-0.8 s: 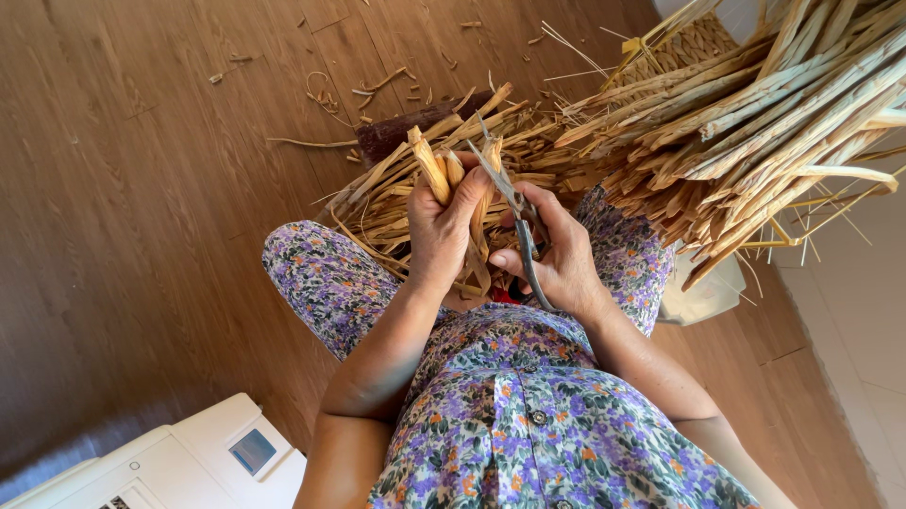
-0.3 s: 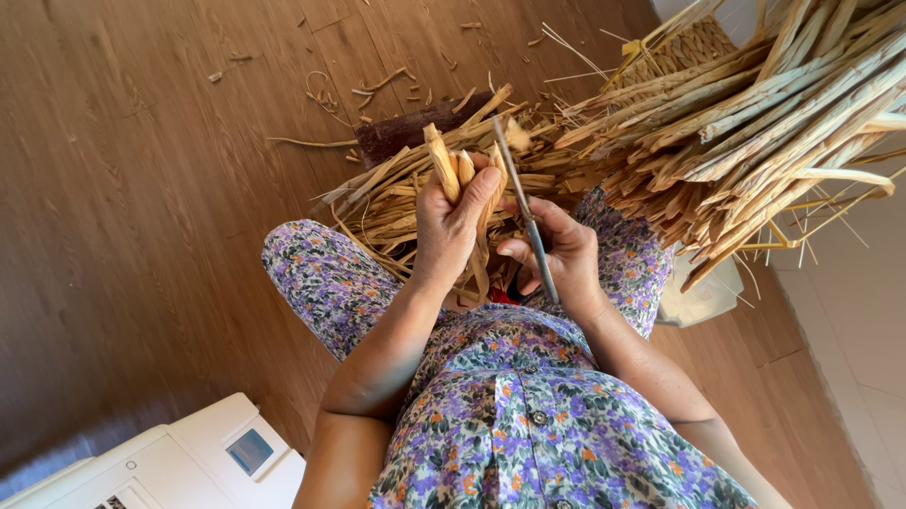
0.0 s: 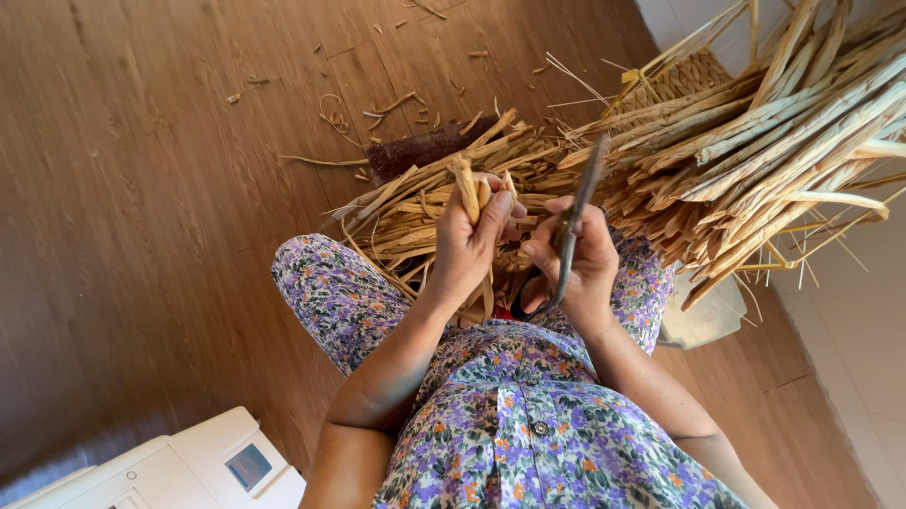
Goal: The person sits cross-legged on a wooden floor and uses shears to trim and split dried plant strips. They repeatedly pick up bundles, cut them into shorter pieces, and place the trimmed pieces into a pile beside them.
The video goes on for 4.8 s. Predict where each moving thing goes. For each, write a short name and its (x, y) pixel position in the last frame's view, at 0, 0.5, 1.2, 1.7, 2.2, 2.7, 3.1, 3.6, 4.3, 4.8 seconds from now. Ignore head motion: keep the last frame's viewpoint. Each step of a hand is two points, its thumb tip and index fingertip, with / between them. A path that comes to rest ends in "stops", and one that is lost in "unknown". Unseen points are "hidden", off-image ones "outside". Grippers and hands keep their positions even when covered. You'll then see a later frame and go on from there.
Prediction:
metal shears with dark handles: (576, 219) (551, 205) (594, 175) (594, 179) (545, 226) (530, 231) (534, 234) (587, 218) (537, 252) (532, 251)
small bunch of dried plant strips: (478, 219) (522, 220) (512, 242) (515, 249) (478, 234) (479, 236) (485, 240) (241, 223) (332, 211) (372, 198)
left hand: (506, 198)/(508, 189) (542, 238)/(518, 176) (525, 230)/(531, 226) (535, 234)/(533, 224) (491, 201)/(494, 193) (492, 204)/(496, 199) (500, 208)/(502, 208) (195, 178)/(213, 166) (388, 160)/(383, 155) (413, 142)/(411, 136)
right hand: (525, 245)/(550, 208) (519, 217)/(542, 186) (548, 215)/(566, 167) (543, 213)/(568, 168) (514, 256)/(537, 193) (502, 266)/(526, 202) (508, 263)/(523, 219) (556, 237)/(563, 219) (520, 261)/(521, 250) (515, 261)/(517, 246)

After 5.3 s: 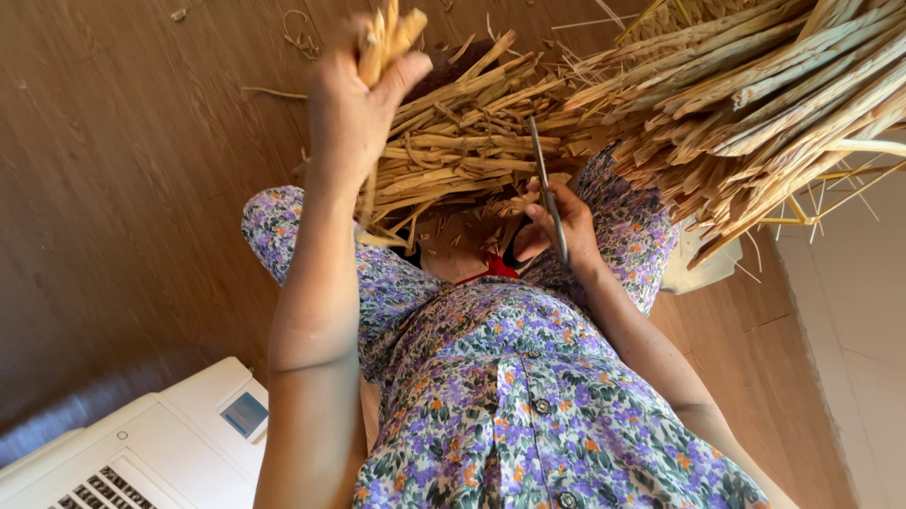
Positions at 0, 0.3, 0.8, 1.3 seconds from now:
small bunch of dried plant strips: (371, 106) (321, 97) (365, 128) (367, 140)
left hand: (419, 51)/(401, 41) (420, 28)/(411, 21) (434, 102)/(424, 82) (440, 111)/(433, 90)

